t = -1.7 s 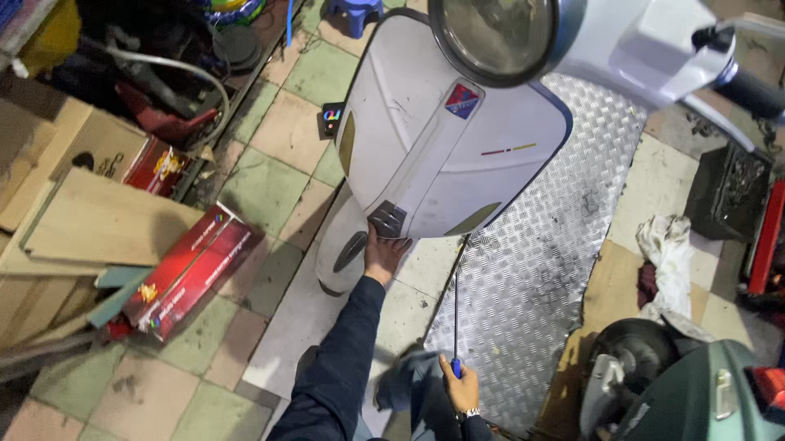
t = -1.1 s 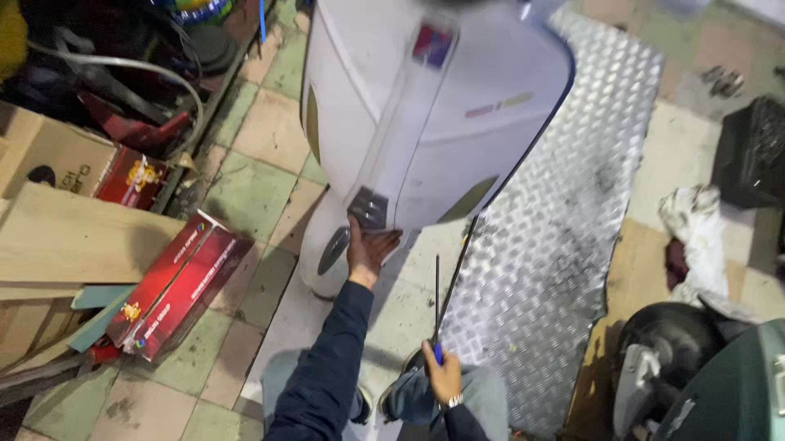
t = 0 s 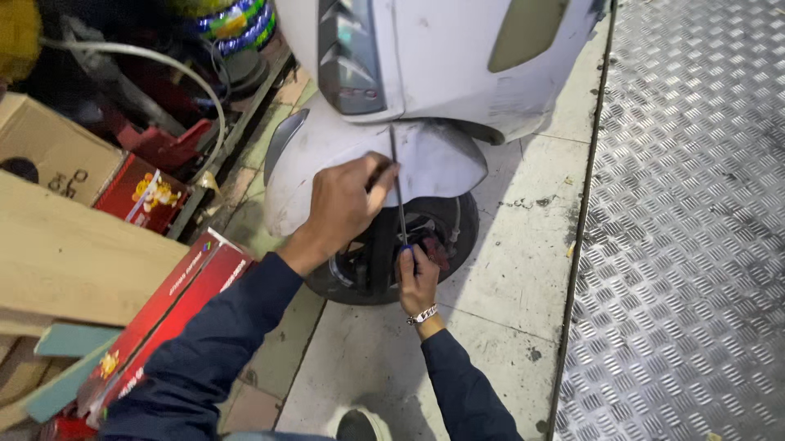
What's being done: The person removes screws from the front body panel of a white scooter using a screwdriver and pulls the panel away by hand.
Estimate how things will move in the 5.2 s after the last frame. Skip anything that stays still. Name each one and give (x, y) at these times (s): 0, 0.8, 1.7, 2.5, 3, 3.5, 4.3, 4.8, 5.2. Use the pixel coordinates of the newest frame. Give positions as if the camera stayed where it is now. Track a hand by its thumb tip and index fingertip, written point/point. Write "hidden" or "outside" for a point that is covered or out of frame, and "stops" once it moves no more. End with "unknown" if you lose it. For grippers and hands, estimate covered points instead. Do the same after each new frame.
left hand: (400, 172)/(391, 165) (395, 137)/(386, 124) (384, 128)/(388, 127) (385, 130)/(388, 127) (390, 131)/(392, 126) stops
right hand: (408, 250)/(399, 268) (401, 246)/(394, 270) (399, 248)/(388, 278) (408, 243)/(397, 266) (403, 244)/(389, 270) (398, 244)/(383, 271) (406, 233)/(396, 264) (410, 237)/(402, 273) (420, 247)/(405, 251)

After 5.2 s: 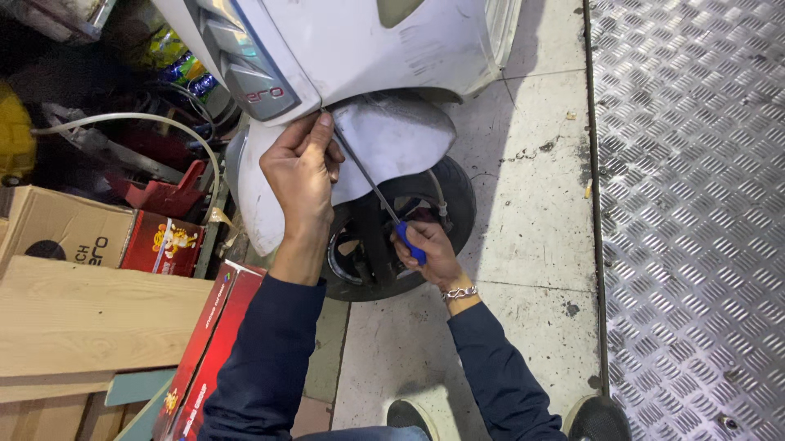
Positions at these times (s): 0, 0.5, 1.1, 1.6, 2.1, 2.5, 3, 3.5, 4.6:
right hand: (407, 227)/(394, 236) (420, 214)/(412, 224) (424, 214)/(413, 231) (405, 226)/(393, 237) (392, 236)/(385, 245) (392, 235)/(382, 243) (403, 216)/(392, 233) (400, 206)/(398, 243) (421, 229)/(399, 231)

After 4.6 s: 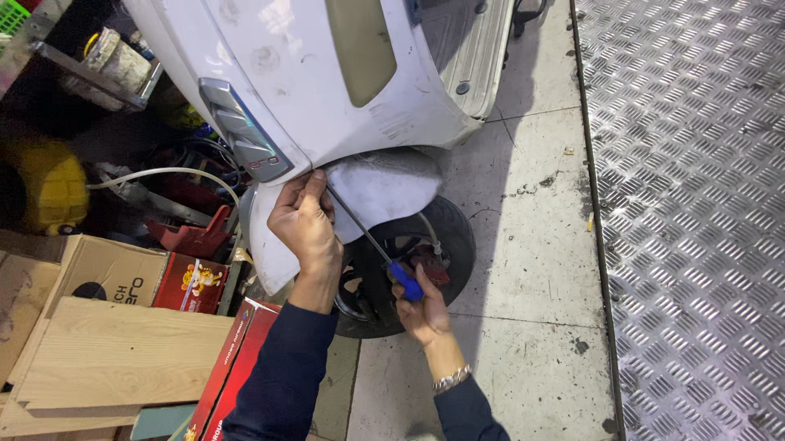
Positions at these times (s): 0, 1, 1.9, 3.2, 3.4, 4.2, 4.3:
long screwdriver with blue handle: (374, 241) (367, 240) (362, 243) (353, 238) (355, 240) (367, 236) (365, 236)
left hand: (321, 173)/(317, 176) (244, 217)/(273, 223) (247, 222)/(255, 225) (366, 243)/(365, 252) (367, 243)/(367, 257) (341, 177)/(322, 164) (340, 175)/(323, 164)
right hand: (416, 265)/(396, 268) (398, 272)/(383, 285) (385, 272)/(372, 281) (355, 291)/(360, 280) (381, 295)/(373, 292) (399, 277)/(393, 275) (400, 277)/(391, 276)

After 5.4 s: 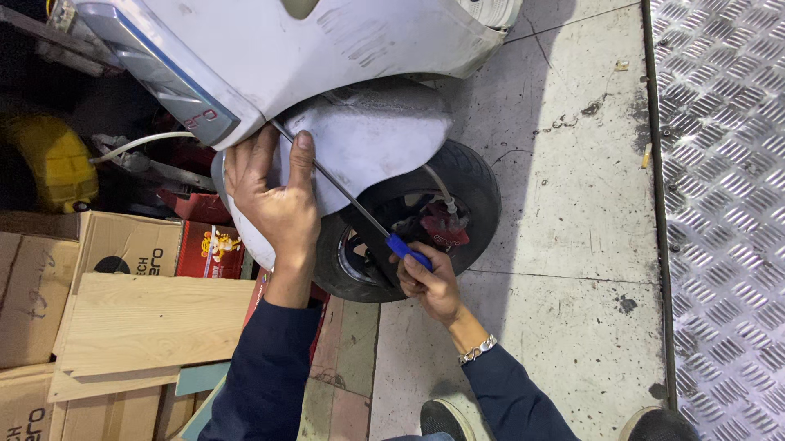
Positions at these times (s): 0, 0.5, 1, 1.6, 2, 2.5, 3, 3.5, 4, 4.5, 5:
left hand: (305, 135)/(286, 124) (303, 133)/(285, 123) (304, 130)/(286, 122) (305, 130)/(288, 127) (304, 130)/(286, 123) (304, 127)/(287, 123) (301, 121)/(288, 127) (295, 121)/(286, 126) (289, 122)/(283, 125) (293, 136)/(277, 130) (407, 271)/(411, 257)
right hand: (406, 255)/(394, 257) (407, 261)/(397, 262) (412, 252)/(399, 256) (422, 252)/(408, 261) (419, 255)/(406, 262) (423, 238)/(408, 254) (420, 228)/(410, 246) (409, 233)/(392, 249) (409, 236)/(393, 251) (397, 246)/(396, 234) (387, 250)/(397, 237)

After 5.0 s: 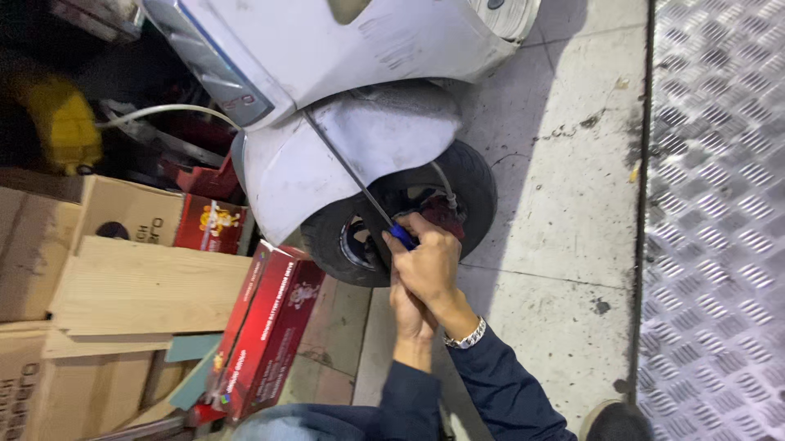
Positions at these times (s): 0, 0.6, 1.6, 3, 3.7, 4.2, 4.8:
long screwdriver with blue handle: (372, 198) (387, 180) (386, 179) (389, 180) (387, 182) (404, 181) (428, 212)
left hand: (403, 256)/(407, 243) (409, 230)/(423, 240) (409, 231)/(418, 223) (407, 222)/(426, 230) (394, 220)/(421, 234) (406, 223)/(424, 237) (434, 239)/(452, 258)
right hand: (387, 235)/(396, 224) (377, 207)/(374, 200) (363, 204)/(365, 204) (349, 199)/(365, 198) (363, 209)/(368, 204) (311, 137)/(313, 104) (315, 116)/(321, 114)

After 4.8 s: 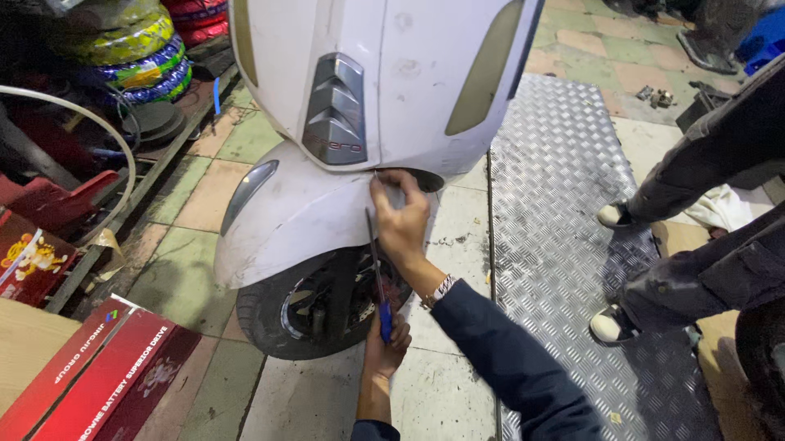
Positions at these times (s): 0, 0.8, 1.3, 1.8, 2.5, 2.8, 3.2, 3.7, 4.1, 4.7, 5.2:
long screwdriver with blue handle: (378, 282) (290, 364) (207, 314) (344, 348) (338, 264) (351, 286) (365, 269) (352, 263) (355, 266) (351, 267) (368, 269)
scooter front wheel with white fender: (325, 251) (325, 251) (325, 251) (405, 293) (416, 275) stops
left hand: (378, 306)/(396, 325) (289, 327)/(310, 325) (230, 302)/(229, 302) (369, 372)/(391, 369) (347, 322)/(344, 313) (380, 238)/(376, 228) (385, 220)/(383, 206) (388, 204)/(389, 186) (392, 200)/(398, 185) stops
right hand: (376, 181)/(377, 180) (441, 126)/(445, 120) (456, 223)/(460, 218) (450, 353)/(448, 341) (316, 348)/(325, 335) (315, 335)/(319, 346) (334, 313)/(341, 313) (330, 294)/(323, 303) (332, 297)/(328, 307) (322, 302)/(316, 311) (350, 304)/(346, 312)

